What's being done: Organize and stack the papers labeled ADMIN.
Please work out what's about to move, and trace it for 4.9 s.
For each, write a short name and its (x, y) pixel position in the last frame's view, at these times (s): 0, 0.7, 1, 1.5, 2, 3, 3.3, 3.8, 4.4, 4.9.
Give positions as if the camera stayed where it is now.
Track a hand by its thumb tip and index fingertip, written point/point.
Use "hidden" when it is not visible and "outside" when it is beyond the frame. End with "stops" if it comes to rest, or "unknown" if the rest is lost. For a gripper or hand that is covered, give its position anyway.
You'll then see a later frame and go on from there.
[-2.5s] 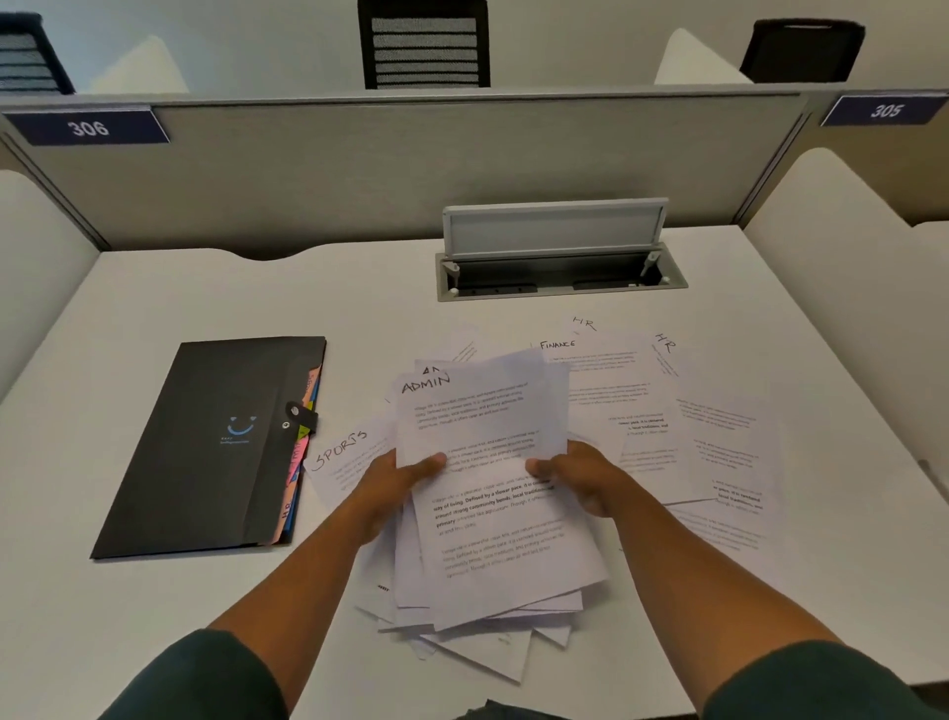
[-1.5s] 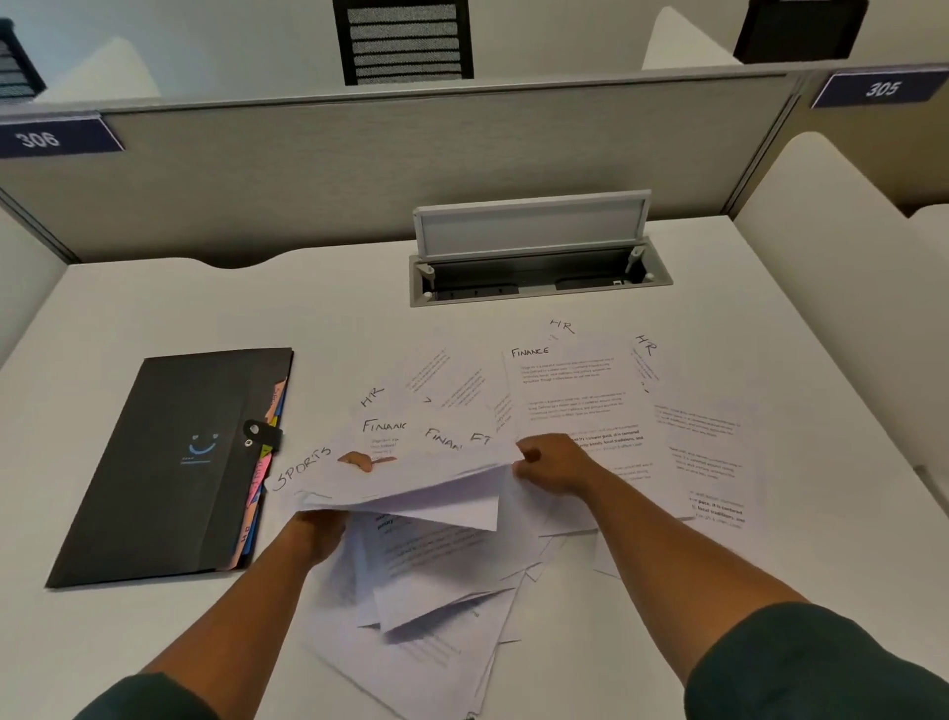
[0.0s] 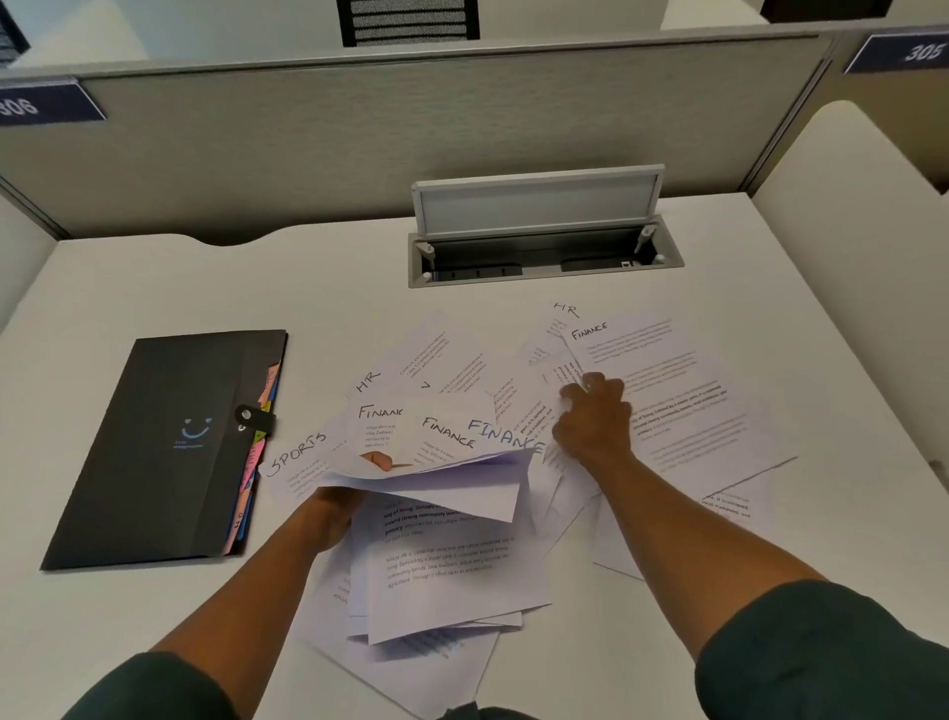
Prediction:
stack of ADMIN papers: (445, 527) (427, 504) (433, 525) (431, 484) (429, 446) (447, 392) (461, 397) (459, 390) (442, 369) (442, 363)
single ADMIN sheet: (531, 423) (541, 416) (560, 417) (547, 385) (547, 326) (451, 374) hidden hidden hidden hidden
left hand: (393, 466)/(386, 448) (380, 472)/(375, 458) (378, 466)/(374, 455) (388, 461)/(384, 451) (385, 427)/(378, 418) (393, 384)/(389, 393) (371, 359)/(386, 370) (425, 373)/(420, 361) (399, 360)/(387, 332) (382, 322)/(379, 323)
right hand: (564, 420)/(566, 391) (575, 396)/(585, 390) (616, 403)/(640, 400) (601, 389)/(605, 377) (610, 301)/(605, 299) (506, 355)/(518, 340) (523, 367)/(526, 349) (506, 361)/(508, 338) (497, 357)/(506, 335) (477, 315)/(496, 292)

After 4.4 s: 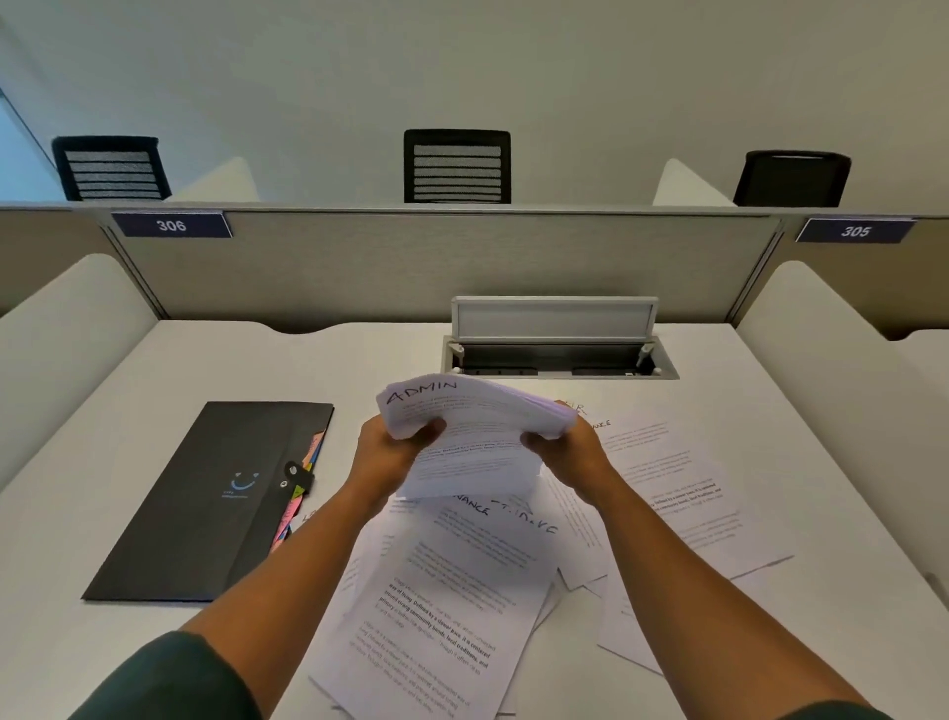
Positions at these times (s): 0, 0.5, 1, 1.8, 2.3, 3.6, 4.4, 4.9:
stack of ADMIN papers: (472, 435) (474, 428) (471, 460) (486, 442) (515, 393) (485, 464) (477, 439) (480, 417)
left hand: (440, 423)/(432, 401) (432, 390)/(429, 391) (434, 444)/(427, 429) (436, 436)/(430, 429) (452, 431)/(440, 411) (413, 458)/(412, 456) (413, 449)/(411, 444) (430, 432)/(422, 412)
right hand: (517, 430)/(525, 413) (504, 392)/(519, 377) (517, 463)/(520, 446) (537, 440)/(547, 430) (540, 443)/(554, 430) (566, 478)/(573, 468) (516, 458)/(526, 441) (528, 417)/(532, 410)

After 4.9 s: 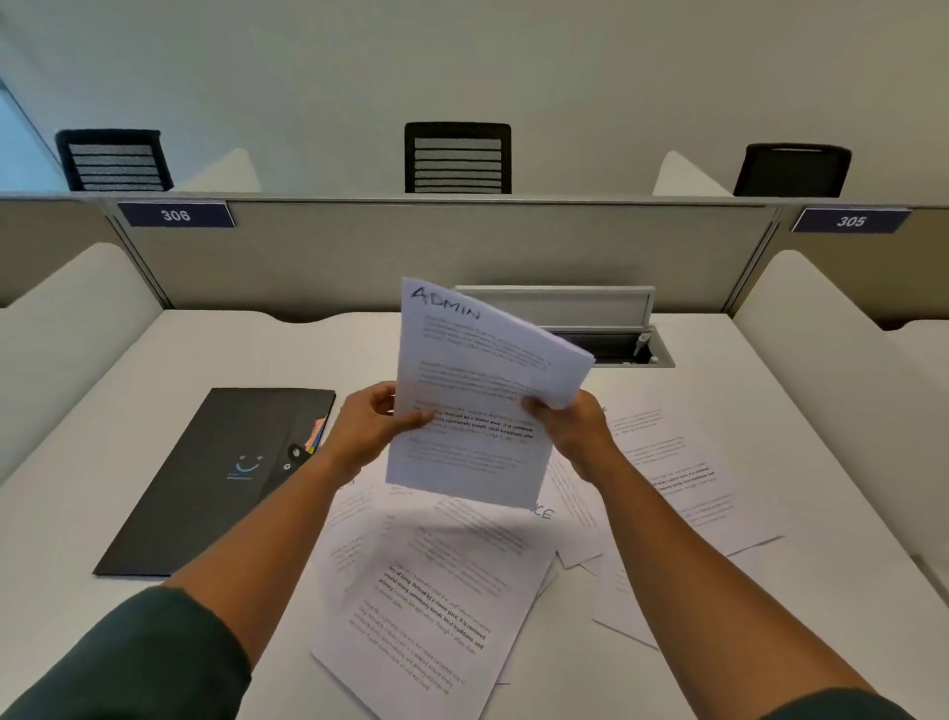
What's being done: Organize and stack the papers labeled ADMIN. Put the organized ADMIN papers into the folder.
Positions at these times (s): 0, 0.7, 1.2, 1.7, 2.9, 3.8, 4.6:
stack of ADMIN papers: (477, 398) (480, 438) (437, 434) (390, 453) (374, 457) (371, 452) (364, 457)
black folder with smiley logo: (225, 475) (225, 475) (225, 475) (207, 471) (203, 468) (193, 469) (196, 462)
left hand: (429, 411)/(421, 393) (442, 452)/(437, 435) (390, 421)/(393, 423) (286, 455)/(286, 448) (267, 483)/(266, 473) (245, 484)/(273, 439) (261, 490)/(243, 452)
right hand: (524, 397)/(528, 391) (523, 455)/(524, 447) (488, 432)/(489, 419) (434, 441)/(436, 429) (414, 448)/(419, 436) (412, 445)/(416, 434) (405, 451)/(411, 440)

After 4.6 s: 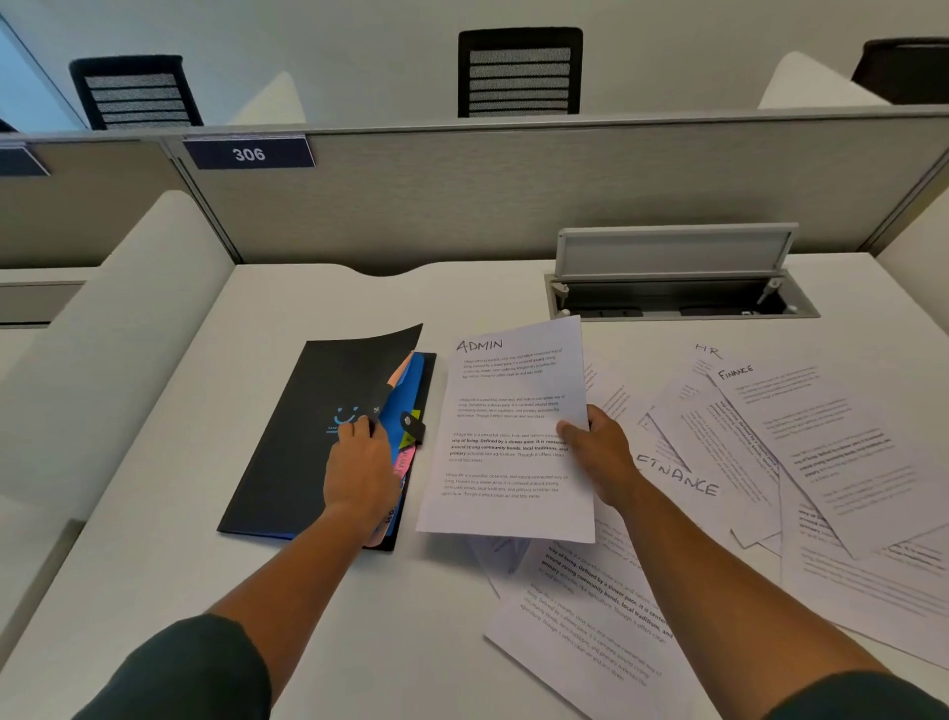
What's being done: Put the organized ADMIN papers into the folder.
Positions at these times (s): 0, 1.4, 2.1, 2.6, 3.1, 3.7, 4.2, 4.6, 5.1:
stack of ADMIN papers: (512, 430) (407, 424) (412, 413) (395, 423) hidden hidden hidden hidden hidden
black folder with smiley logo: (332, 438) (313, 432) (315, 430) (328, 431) (335, 435) (344, 439) (349, 437) (335, 434) (333, 432)
left hand: (401, 466)/(376, 425) (374, 431)/(368, 402) (375, 432)/(368, 391) (378, 433)/(374, 396) (384, 437)/(380, 404) (391, 442)/(392, 406) (404, 449)/(394, 412) (404, 460)/(386, 431) (408, 453)/(388, 425)
right hand: (562, 425)/(561, 411) (442, 425)/(440, 408) (463, 412)/(445, 398) (384, 414)/(390, 411) (388, 420)/(396, 413) (414, 445)/(415, 418) (422, 437)/(430, 424) (427, 426)/(432, 392) (430, 427)/(440, 399)

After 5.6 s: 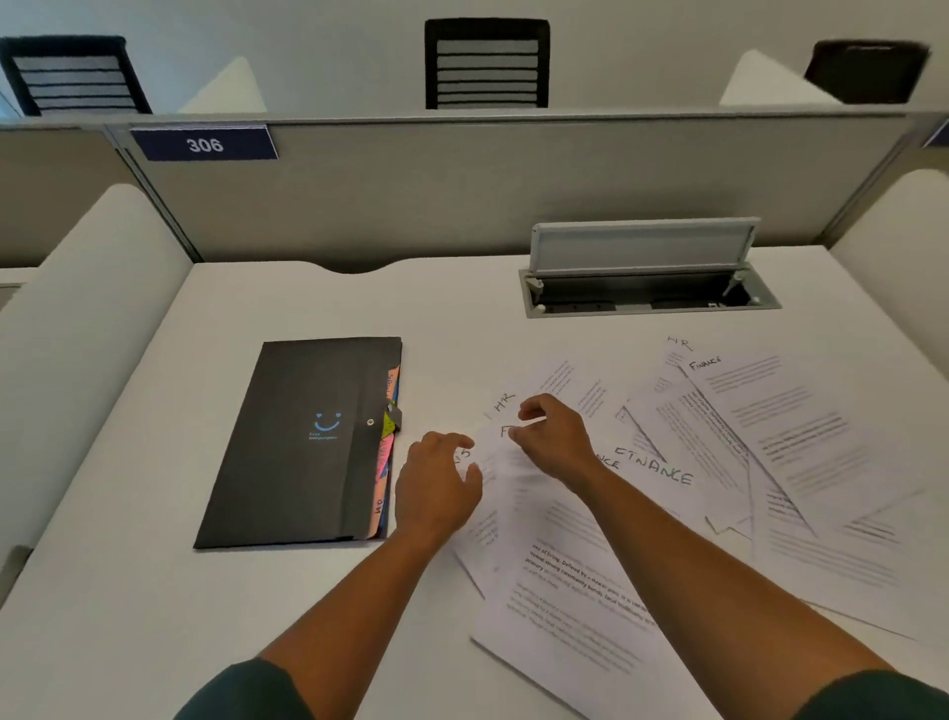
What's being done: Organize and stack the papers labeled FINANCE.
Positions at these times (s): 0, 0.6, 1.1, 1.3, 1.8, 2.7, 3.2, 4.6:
stack of FINANCE papers: (590, 576) (604, 574) (616, 567) (621, 557) (636, 525) (652, 513) (687, 525) (656, 513)
single FINANCE sheet: (549, 520) (549, 520) (549, 520) (549, 520) (549, 520) (549, 520) (551, 535) (624, 515)
left hand: (477, 460)/(472, 439) (579, 533)/(532, 478) (559, 518)/(553, 523) (559, 511)/(561, 519) (571, 485)/(559, 500) (561, 471)/(570, 469) (546, 504)/(500, 491) (628, 477)/(614, 480)
right hand: (512, 428)/(523, 407) (670, 495)/(688, 477) (681, 506)/(701, 485) (682, 496)/(701, 476) (686, 479)/(690, 467) (690, 458)/(690, 445) (715, 464)/(712, 452) (688, 470)/(684, 443)

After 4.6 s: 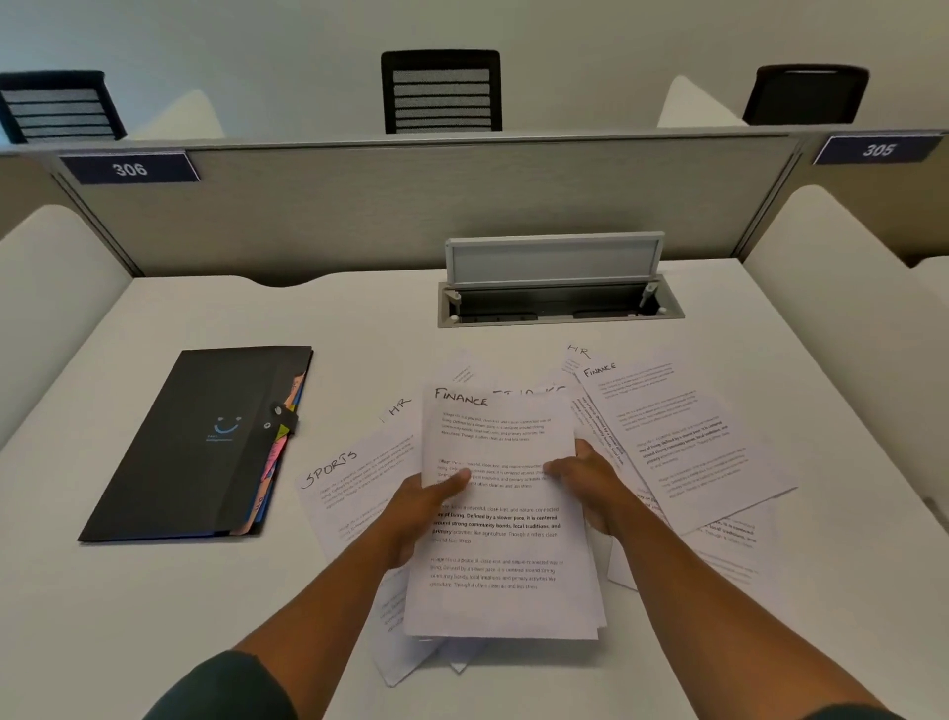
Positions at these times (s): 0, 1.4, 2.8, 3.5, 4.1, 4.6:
stack of FINANCE papers: (501, 508) (572, 480) (487, 432) (466, 416) (440, 354) (425, 389)
single FINANCE sheet: (679, 436) (672, 440) (659, 309) (477, 373) (441, 348) hidden
left hand: (470, 472)/(470, 477) (541, 461)/(535, 455) (458, 417)/(447, 413) (421, 395)/(429, 398) (408, 368)/(402, 357) (390, 373)/(383, 355)
right hand: (544, 468)/(553, 443) (705, 435)/(743, 429) (719, 360)/(718, 339) (540, 375)/(545, 376) (485, 362)/(500, 343) (472, 363)/(494, 338)

